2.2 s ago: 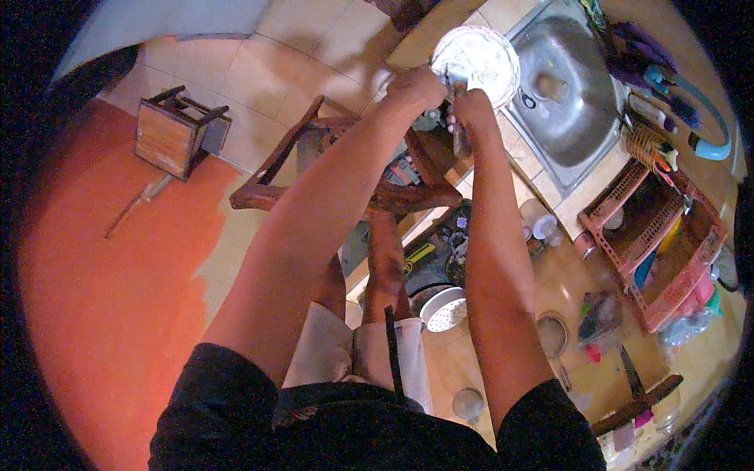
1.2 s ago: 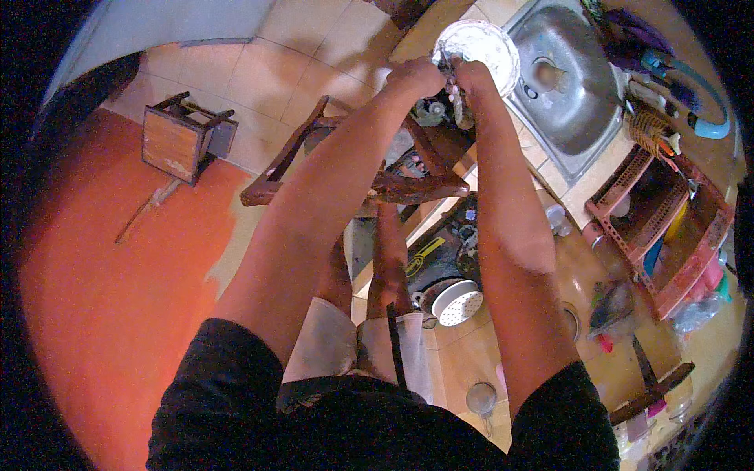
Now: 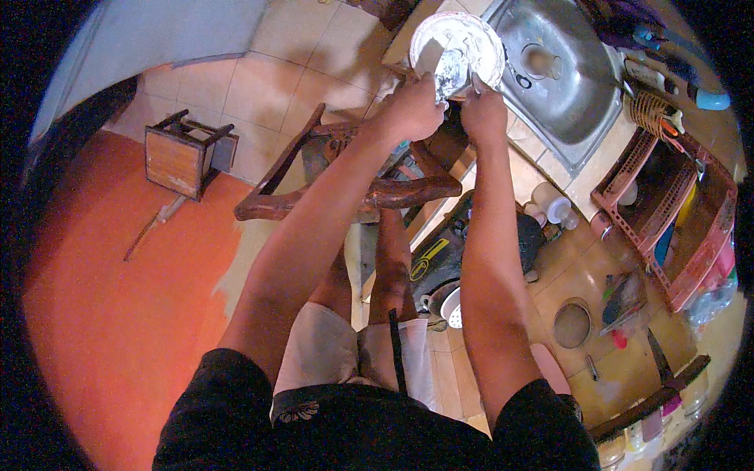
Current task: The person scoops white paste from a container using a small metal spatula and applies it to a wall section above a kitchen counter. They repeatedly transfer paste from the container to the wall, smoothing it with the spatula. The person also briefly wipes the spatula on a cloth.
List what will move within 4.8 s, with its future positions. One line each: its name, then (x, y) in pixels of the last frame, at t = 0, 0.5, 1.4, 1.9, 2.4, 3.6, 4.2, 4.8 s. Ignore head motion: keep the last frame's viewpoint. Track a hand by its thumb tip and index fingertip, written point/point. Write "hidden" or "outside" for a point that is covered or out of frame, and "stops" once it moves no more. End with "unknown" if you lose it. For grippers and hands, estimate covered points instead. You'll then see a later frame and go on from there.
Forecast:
wide metal scraper with teal handle: (441, 89) (420, 77) (454, 91) (427, 78) (415, 68) (425, 70) (424, 71) (415, 77)
narrow metal spatula with pale handle: (471, 85) (480, 104) (474, 90) (482, 107) (453, 99) (442, 82) (440, 78) (498, 90)
left hand: (437, 102)/(428, 77) (429, 97)/(419, 74) (449, 108)/(444, 90) (430, 99)/(427, 85) (420, 88)/(423, 82) (419, 89)/(417, 90) (421, 89)/(416, 91) (407, 97)/(407, 94)
right hand: (468, 91)/(472, 73) (477, 117)/(480, 99) (468, 111)/(475, 86) (480, 124)/(478, 102) (455, 113)/(457, 98) (441, 81)/(441, 79) (443, 82)/(443, 75) (489, 87)/(486, 77)

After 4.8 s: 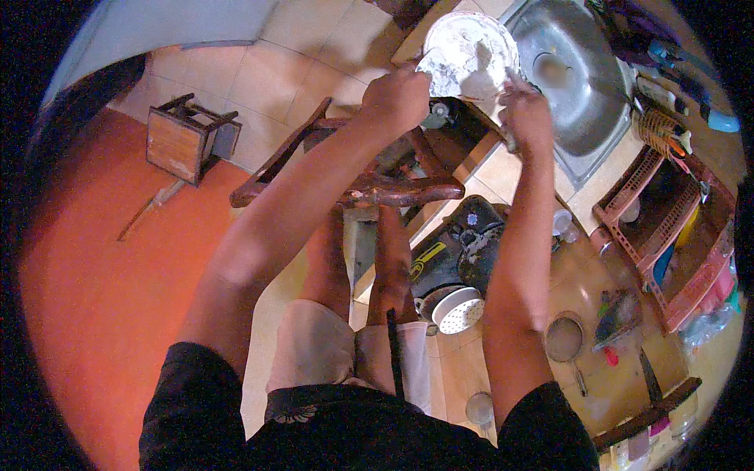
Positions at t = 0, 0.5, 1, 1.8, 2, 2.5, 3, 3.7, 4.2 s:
wide metal scraper with teal handle: (426, 75) (431, 73) (438, 76) (436, 72) (436, 70) (433, 73) (438, 75) (438, 80) (467, 85)
narrow metal spatula with pale handle: (510, 97) (485, 80) (475, 96) (490, 59) (475, 71) (475, 79) (503, 86) (498, 95) (490, 104)
left hand: (417, 94)/(417, 91) (423, 94)/(422, 93) (428, 95)/(426, 96) (430, 97)/(430, 92) (427, 95)/(427, 94) (426, 95)/(425, 95) (423, 93)/(423, 92) (433, 99)/(437, 80) (468, 102)/(465, 98)
right hand: (502, 92)/(498, 82) (479, 83)/(480, 72) (470, 102)/(472, 96) (485, 62)/(486, 57) (470, 81)/(474, 80) (475, 84)/(479, 70) (490, 90)/(494, 81) (504, 86)/(493, 78) (496, 92)/(489, 86)

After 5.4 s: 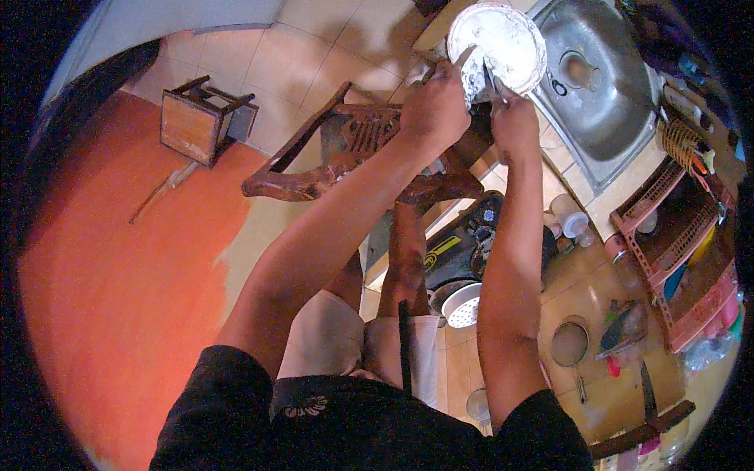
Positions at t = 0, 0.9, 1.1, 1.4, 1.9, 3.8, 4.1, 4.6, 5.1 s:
wide metal scraper with teal handle: (468, 85) (449, 69) (450, 68) (452, 68) (457, 68) (463, 58) (456, 47) (467, 78) (486, 53)
narrow metal spatula with pale handle: (492, 89) (517, 88) (514, 94) (524, 97) (493, 76) (501, 83) (517, 64) (519, 90) (500, 94)
left hand: (452, 106)/(448, 83) (432, 82)/(428, 76) (434, 80)/(429, 75) unknown
right hand: (492, 101)/(494, 92) (520, 80)/(508, 75) (522, 84)/(511, 77) (530, 90)/(518, 81) (488, 92)/(492, 73) (492, 95)/(496, 82) (512, 72)/(517, 53) (525, 79)/(512, 72) (499, 99)/(502, 79)

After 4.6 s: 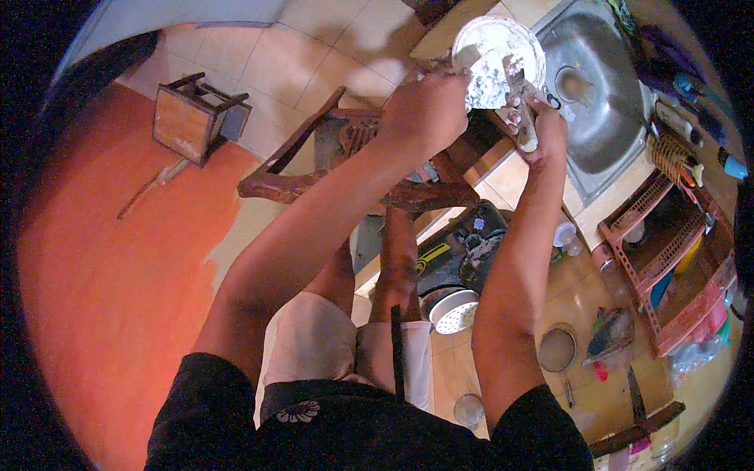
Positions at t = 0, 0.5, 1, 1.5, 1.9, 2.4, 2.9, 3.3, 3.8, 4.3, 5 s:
wide metal scraper with teal handle: (474, 89) (493, 67) (458, 85) (456, 84) (450, 82) (451, 66) (460, 63) (464, 73) (480, 78) (467, 107) (487, 119)
narrow metal spatula with pale handle: (521, 104) (503, 107) (492, 137) (511, 107) (493, 95) (502, 91) (511, 84) (500, 80) (526, 90) (526, 116) (516, 116)
left hand: (455, 100)/(456, 94) (476, 86)/(470, 81) (462, 80)/(467, 98) (459, 75)/(459, 96) (452, 81)/(452, 87) (458, 73)/(453, 73) (467, 74)/(454, 74) (471, 83)/(466, 80) (482, 84)/(481, 98) (467, 117)/(469, 127) (492, 106)/(495, 121)
right hand: (527, 94)/(515, 85) (502, 112)/(506, 92) (495, 138)/(491, 127) (518, 101)/(507, 88) (499, 100)/(493, 86) (503, 97)/(501, 86) (509, 95)/(512, 81) (497, 91)/(498, 79) (534, 83)/(521, 74) (531, 110)/(528, 97) (505, 138)/(519, 106)

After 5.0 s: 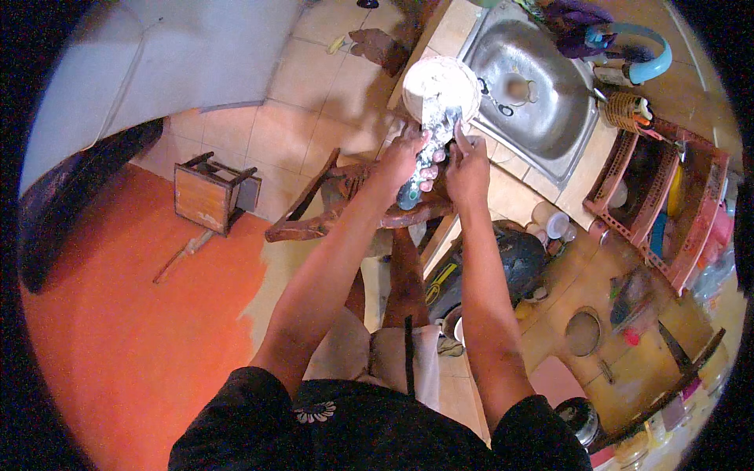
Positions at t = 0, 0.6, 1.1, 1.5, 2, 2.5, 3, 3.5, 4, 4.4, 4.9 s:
wide metal scraper with teal handle: (429, 144) (434, 161) (589, 302) outside outside hidden hidden hidden hidden hidden hidden
narrow metal spatula with pale handle: (456, 134) (486, 174) (618, 301) (634, 423) outside outside outside hidden hidden hidden hidden
left hand: (428, 133)/(436, 143) (427, 129)/(450, 143) (567, 285)/(576, 316) outside unknown
right hand: (454, 153)/(456, 125) (481, 193)/(489, 159) (598, 335)/(618, 285) (616, 438)/(639, 414) outside outside outside outside unknown

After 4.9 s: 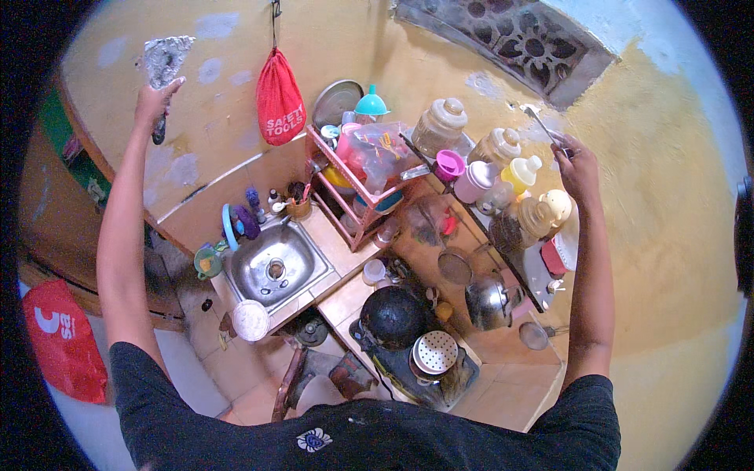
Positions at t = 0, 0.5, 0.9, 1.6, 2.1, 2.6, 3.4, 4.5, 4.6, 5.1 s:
wide metal scraper with teal handle: (161, 82) (167, 68) (167, 71) (171, 70) (170, 70) (166, 71) (168, 73) (158, 75) (158, 75) (167, 70)
narrow metal spatula with pale handle: (549, 132) (505, 100) (497, 98) (509, 88) (497, 89) (495, 84) (511, 94) (501, 93) (500, 93) (512, 99)
left hand: (182, 80)/(167, 96) (184, 66)/(170, 79) (184, 70)/(172, 84) (187, 68)/(175, 84) (185, 71)/(172, 87) stops
right hand: (557, 146)/(558, 135) (508, 104)/(509, 100) (494, 98)/(501, 101) (517, 84)/(523, 86) (493, 89)/(508, 90) (491, 83)/(505, 81) (509, 93)/(518, 104) (503, 98)/(511, 98) (503, 98)/(510, 98) (515, 107)/(514, 104)

